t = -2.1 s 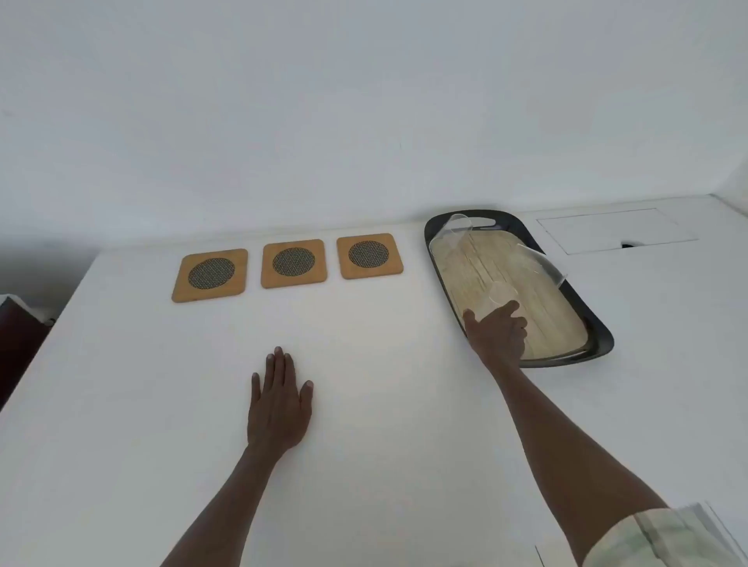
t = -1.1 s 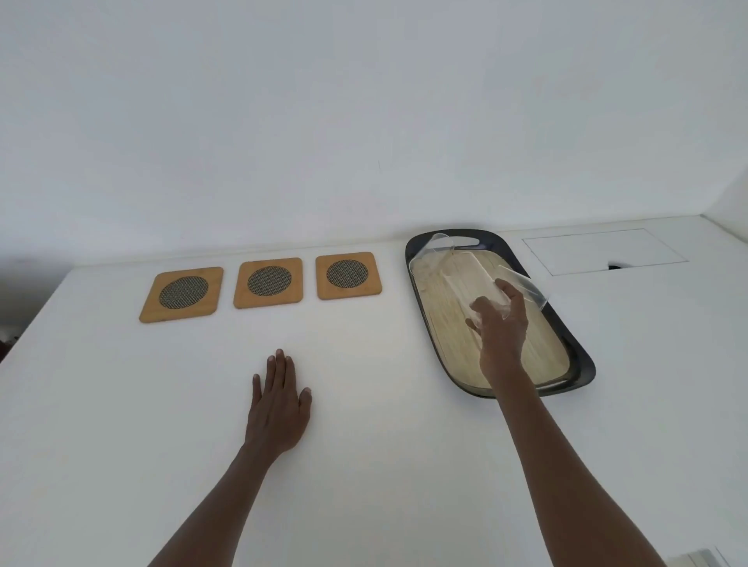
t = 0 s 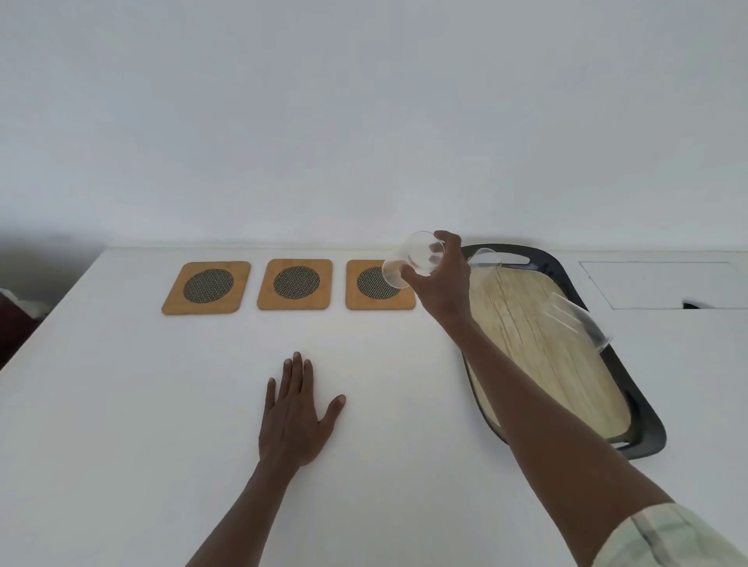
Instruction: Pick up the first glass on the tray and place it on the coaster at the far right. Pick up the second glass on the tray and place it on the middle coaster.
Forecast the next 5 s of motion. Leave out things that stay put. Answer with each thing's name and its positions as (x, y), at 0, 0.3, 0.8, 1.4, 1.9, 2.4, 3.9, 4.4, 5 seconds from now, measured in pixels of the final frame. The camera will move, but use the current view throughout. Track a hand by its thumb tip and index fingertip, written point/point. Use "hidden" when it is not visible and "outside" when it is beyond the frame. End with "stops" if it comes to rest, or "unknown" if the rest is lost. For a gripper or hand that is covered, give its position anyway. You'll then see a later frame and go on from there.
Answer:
clear drinking glass: (411, 260) (393, 257) (379, 262) stops
clear drinking glass: (576, 324) (576, 324) (576, 324) (576, 324) (576, 324) (576, 324) (554, 322) (514, 293) (430, 269)
left hand: (337, 395)/(302, 359) (339, 395)/(302, 358) (341, 394)/(303, 358) (341, 395)/(303, 358) (343, 397)/(303, 360) (366, 389)/(333, 353) (410, 384)/(372, 346) (411, 385)/(373, 345) (315, 371)/(281, 337)
right hand: (400, 268)/(435, 237) (385, 258)/(410, 227) (369, 261)/(395, 233) (364, 262)/(394, 235) (402, 269)/(441, 247) (539, 327)/(553, 308) (545, 343)/(571, 317) (510, 315)/(548, 292) (419, 287)/(466, 252)

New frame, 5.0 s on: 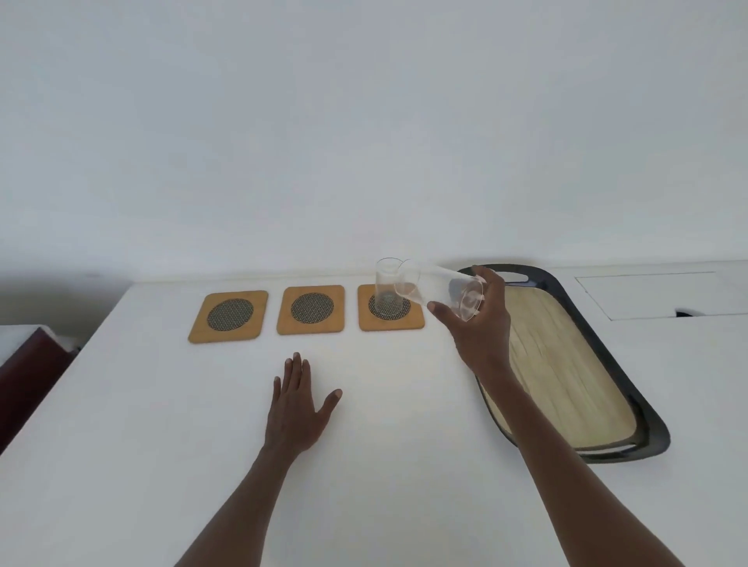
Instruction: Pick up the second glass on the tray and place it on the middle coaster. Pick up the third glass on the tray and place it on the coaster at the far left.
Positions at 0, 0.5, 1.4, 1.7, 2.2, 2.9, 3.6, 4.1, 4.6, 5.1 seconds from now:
clear drinking glass: (439, 289) (361, 286) (311, 280) (308, 287) stops
left hand: (336, 390)/(302, 359) (286, 381)/(257, 358) (285, 381)/(256, 358) (285, 381)/(257, 357) (287, 381)/(258, 357) (286, 380)/(258, 359) (321, 392)/(296, 372) (389, 380)/(360, 354) (394, 384)/(360, 357) (396, 384)/(361, 357)
right hand: (431, 305)/(471, 272) (347, 299)/(380, 264) (296, 284)/(321, 254) (293, 288)/(317, 259) (291, 289)/(315, 260) (292, 279)/(322, 255) (413, 317)/(425, 304) (489, 317)/(497, 313) (480, 300)/(507, 300) (459, 291)/(497, 292)

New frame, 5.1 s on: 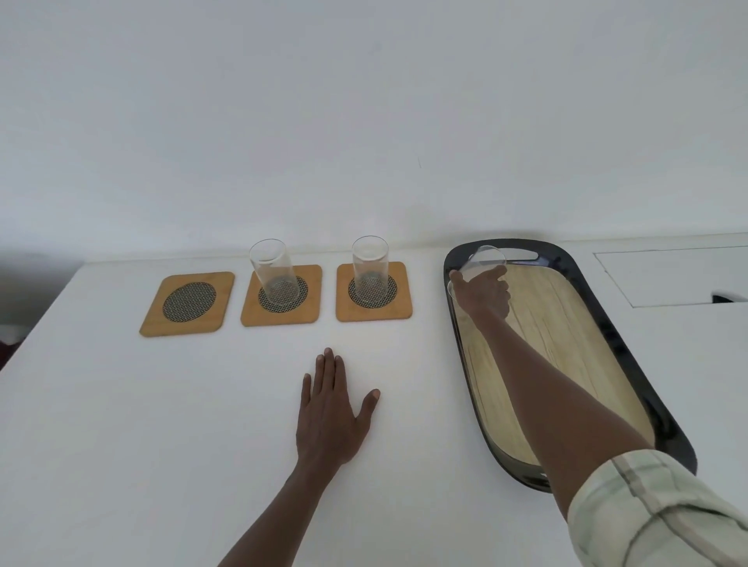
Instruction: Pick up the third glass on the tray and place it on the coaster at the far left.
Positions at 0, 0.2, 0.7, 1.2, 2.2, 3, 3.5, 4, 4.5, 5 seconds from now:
clear drinking glass: (478, 270) (480, 271) (489, 282) (493, 278) (505, 282) (404, 277) (233, 271) (166, 264) (169, 280) (168, 280)
left hand: (372, 390)/(334, 355) (372, 390)/(335, 355) (372, 390)/(334, 355) (373, 390)/(334, 355) (374, 392)/(334, 355) (297, 402)/(269, 367) (169, 383)/(136, 361) stops
right hand: (453, 275)/(499, 275) (461, 279)/(498, 281) (480, 301)/(511, 289) (484, 296)/(515, 275) (485, 288)/(528, 258) (372, 293)/(437, 240) (198, 289)/(250, 239) (138, 274)/(176, 233) (142, 283)/(178, 247) (141, 283)/(178, 248)

